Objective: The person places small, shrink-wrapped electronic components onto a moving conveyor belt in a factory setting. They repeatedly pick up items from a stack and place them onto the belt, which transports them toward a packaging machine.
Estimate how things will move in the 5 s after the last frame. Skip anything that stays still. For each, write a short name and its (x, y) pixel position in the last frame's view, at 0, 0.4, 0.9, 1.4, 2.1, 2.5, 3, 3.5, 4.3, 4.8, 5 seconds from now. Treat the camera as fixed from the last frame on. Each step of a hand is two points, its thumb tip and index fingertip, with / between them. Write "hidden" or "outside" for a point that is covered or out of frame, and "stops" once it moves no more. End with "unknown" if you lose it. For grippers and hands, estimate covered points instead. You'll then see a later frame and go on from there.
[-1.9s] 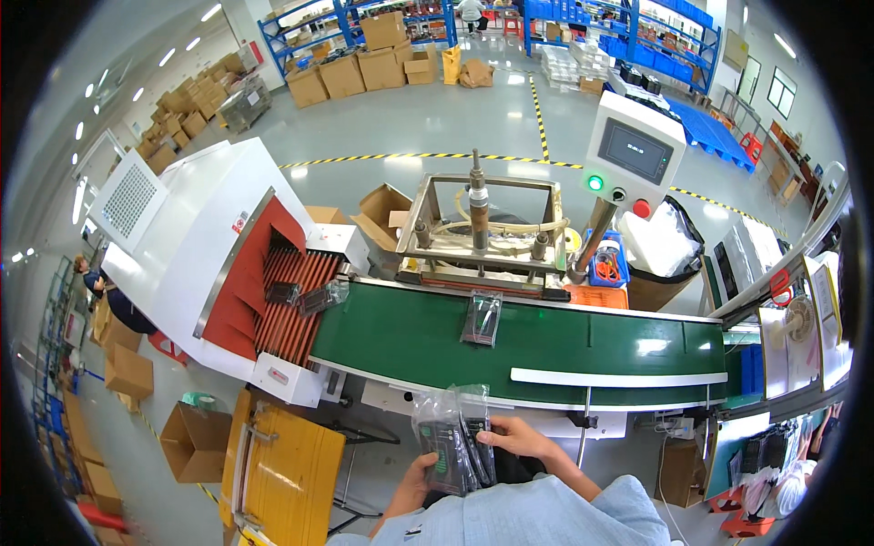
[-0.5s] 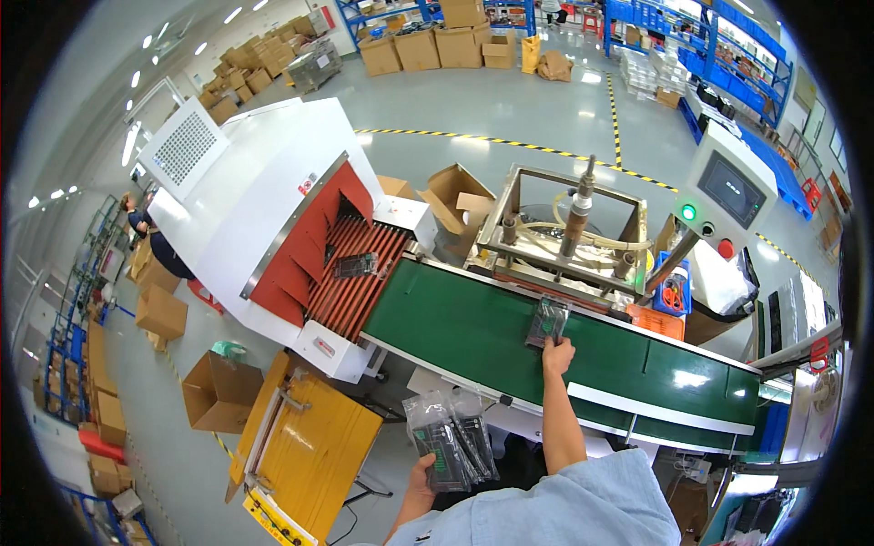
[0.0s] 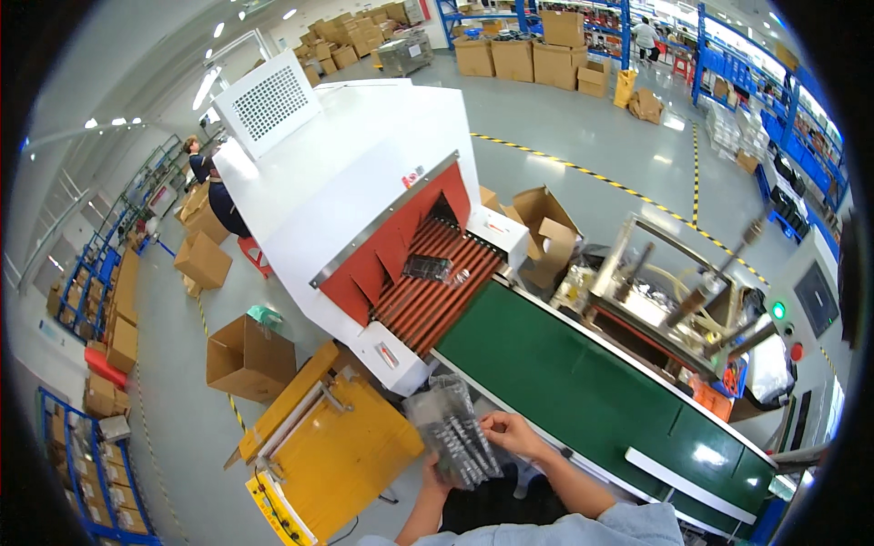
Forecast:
small stack of bagged black components: (453, 437) (395, 423) (383, 395) (406, 389) (470, 426) (498, 449) (409, 445) (433, 412) (590, 442) (631, 447) (625, 448)
bagged black component with green label: (499, 380) (388, 367) (381, 337) (408, 321) (520, 393) (553, 411) (457, 282) (429, 243) hidden hidden hidden
left hand: (436, 454)/(451, 439) (374, 427)/(384, 420) (371, 406)/(388, 388) (386, 412)/(406, 378) (442, 442)/(469, 428) (470, 462)/(493, 446) (386, 455)/(400, 445) (402, 415)/(422, 408) (564, 455)/(581, 441) (611, 464)/(620, 447) (615, 468)/(623, 451)
right hand: (481, 433)/(481, 432) (463, 281)/(466, 275) (444, 319)/(441, 326) (436, 316)/(433, 319) (583, 375)/(573, 388) (558, 434)/(559, 429) (485, 283)/(483, 298) (533, 412)/(531, 404) (761, 255)/(770, 234) (674, 448)/(667, 436) (675, 460)/(669, 454)

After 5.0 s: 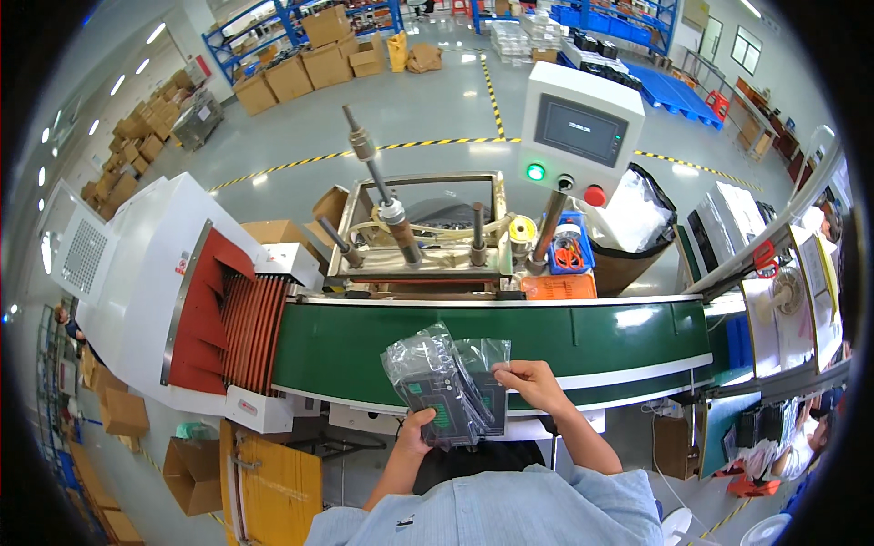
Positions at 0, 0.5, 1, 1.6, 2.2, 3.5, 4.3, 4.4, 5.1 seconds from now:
small stack of bagged black components: (437, 390) (405, 372) (417, 425) (420, 458) (431, 465) (512, 457) (524, 453) (523, 450) (489, 479)
bagged black component with green label: (488, 386) (569, 339) (497, 321) (371, 367) stops
bagged black component with green label: hidden hidden hidden hidden (493, 535) (580, 328) (552, 370) stops
bagged black component with green label: hidden hidden hidden hidden hidden hidden (617, 467) (623, 473) (574, 328)
left hand: (433, 413)/(443, 392) (386, 391)/(402, 373) (399, 446)/(411, 428) (414, 476)/(425, 453) (420, 479)/(441, 454) (504, 473)/(513, 457) (523, 462)/(523, 444) (520, 458)/(524, 441) (479, 493)/(487, 461)
right hand: (499, 377)/(495, 373) (578, 318)/(576, 324) (503, 301)/(515, 298) (448, 432)/(443, 430) (506, 460)/(500, 459) (539, 349)/(538, 355) (567, 422)/(564, 423) (571, 428)/(567, 428) (572, 295)/(573, 301)

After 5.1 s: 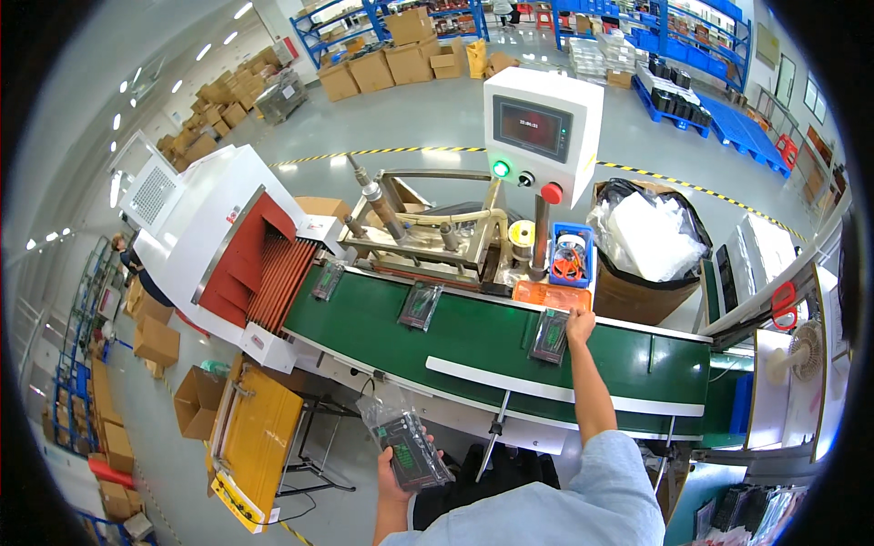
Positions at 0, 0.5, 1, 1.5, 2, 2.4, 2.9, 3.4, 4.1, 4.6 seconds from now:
small stack of bagged black components: (406, 442) (422, 448) (456, 443) (445, 439) (391, 414) (418, 430) (408, 440) hidden hidden hidden
bagged black component with green label: (550, 334) (542, 334) (411, 303) stops
bagged black component with green label: hidden hidden hidden (466, 457) (562, 384) (583, 343) (543, 333) (533, 335) stops
bagged black component with green label: hidden hidden hidden hidden hidden hidden hidden (458, 444) (472, 442) (632, 361)
left hand: (388, 448)/(413, 427) (408, 457)/(433, 436) (450, 451)/(458, 438) (438, 446)/(445, 430) (384, 423)/(404, 401) (409, 436)/(431, 419) (402, 448)/(422, 431) (456, 453)/(462, 442) (464, 447)/(470, 433) (478, 446)/(491, 443)
right hand: (572, 309)/(573, 316) (553, 307)/(573, 306) (481, 426)/(476, 425) (480, 434)/(476, 434) (588, 368)/(585, 377) (600, 316)/(600, 321) (562, 308)/(566, 312) (477, 391)/(457, 389) (498, 433)/(493, 432) (661, 344)/(655, 344)

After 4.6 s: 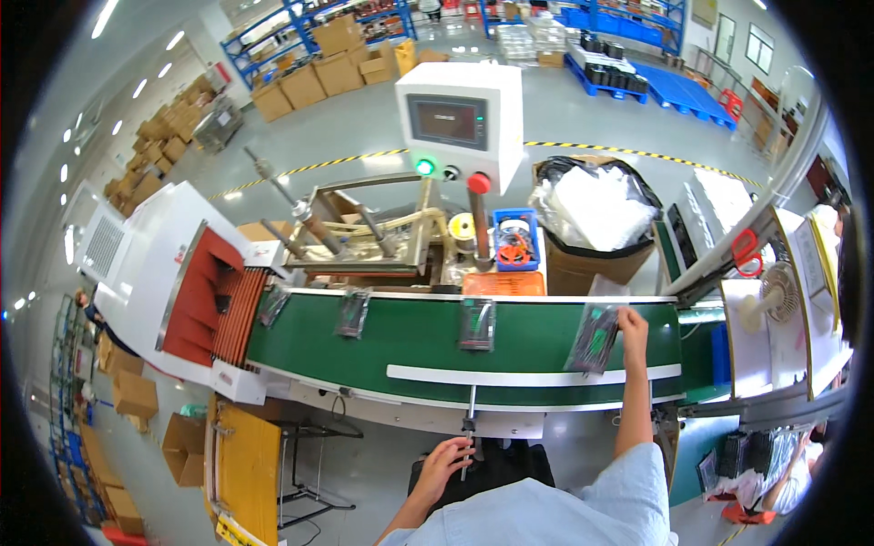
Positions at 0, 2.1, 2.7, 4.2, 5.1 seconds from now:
bagged black component with green label: (594, 334) (271, 305) stops
thick stack of bagged black components: hidden (737, 457) (737, 457) (693, 463) (672, 454)
bagged black component with green label: hidden (723, 493) (685, 469) hidden hidden
left hand: (452, 446)/(465, 441) (648, 513)/(650, 508) (682, 458)/(684, 441) (668, 473)/(663, 470) (661, 465)/(655, 456)

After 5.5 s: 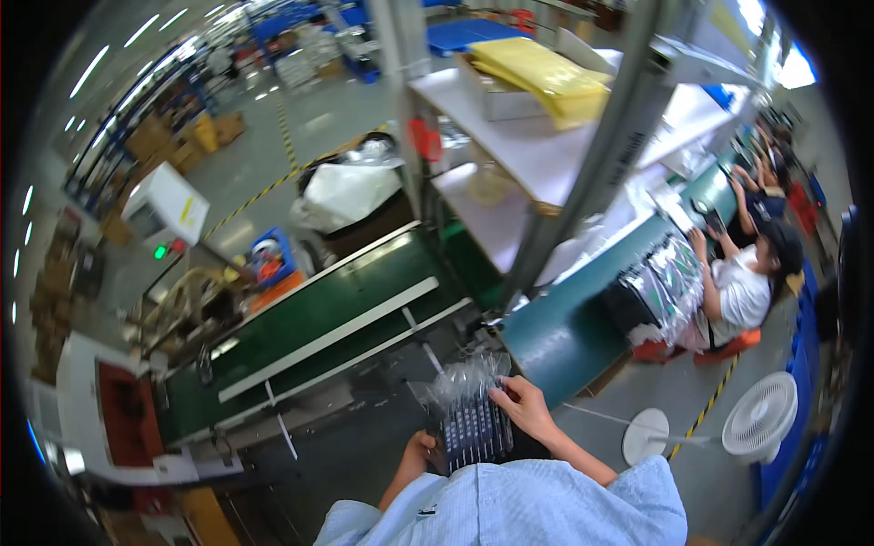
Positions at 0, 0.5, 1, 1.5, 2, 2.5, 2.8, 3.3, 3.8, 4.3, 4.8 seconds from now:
thick stack of bagged black components: (472, 420) (383, 463) (328, 489) (296, 483) (234, 456) (199, 440) (193, 424) (235, 440) (227, 423) (227, 422) (229, 437)
bagged black component with green label: hidden (359, 456) (268, 344) (228, 366) (161, 370) stops
bagged black component with green label: hidden hidden hidden hidden hidden (189, 412) (218, 392) (267, 331) (150, 365) stops
bagged black component with green label: hidden hidden hidden hidden hidden hidden hidden hidden hidden (225, 408) (291, 323)
left hand: (426, 437)/(443, 433) (364, 490)/(383, 475) (322, 501)/(337, 480) (290, 492)/(305, 472) (257, 487)/(267, 460) (203, 462)/(215, 420) (200, 450)/(211, 410) (234, 471)/(243, 442) (242, 457)/(245, 432) (231, 450)/(237, 426) (231, 464)/(239, 438)
right hand: (494, 394)/(498, 386) (393, 417)/(394, 414) (269, 313)/(274, 314) (229, 341)/(236, 337) (214, 428)/(218, 424) (229, 398)/(237, 397) (256, 379)/(260, 379) (284, 306)/(293, 307) (223, 387)/(232, 390) (246, 394)/(249, 392) (300, 298)/(308, 299)

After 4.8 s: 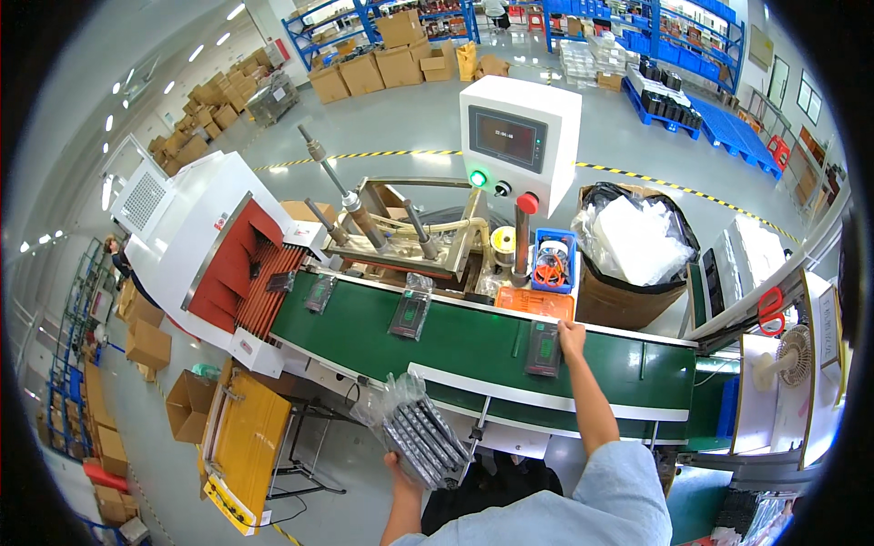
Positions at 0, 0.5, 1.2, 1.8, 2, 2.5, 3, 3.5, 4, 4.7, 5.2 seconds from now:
thick stack of bagged black components: (418, 435) (430, 440) (439, 445) (411, 417) (418, 423) (454, 426) (464, 420) (455, 433) (439, 405) (459, 423) (457, 473)
bagged black component with green label: (544, 347) (519, 341) (401, 316) stops
bagged black component with green label: hidden hidden (483, 446) (584, 389) (632, 364) (582, 349) (535, 340) stops
bagged black component with green label: hidden hidden hidden hidden hidden hidden hidden (514, 463) (667, 371) (646, 353) (630, 504)
left hand: (389, 455)/(413, 428) (402, 463)/(419, 438) (421, 460)/(435, 438) (386, 439)/(407, 411) (390, 443)/(413, 402) (426, 444)/(446, 418) (447, 442)/(463, 419) (447, 450)/(465, 427) (423, 422)/(448, 391) (438, 442)/(453, 422) (446, 489)/(459, 470)
right hand: (559, 322)/(561, 326) (535, 313)/(544, 322) (477, 422)/(482, 420) (604, 359)/(599, 366) (652, 336)/(650, 344) (597, 325)/(597, 328) (502, 389)/(497, 384) (509, 417)/(507, 415) (673, 345)/(669, 350) (648, 333)/(657, 336) (480, 444)/(476, 436)

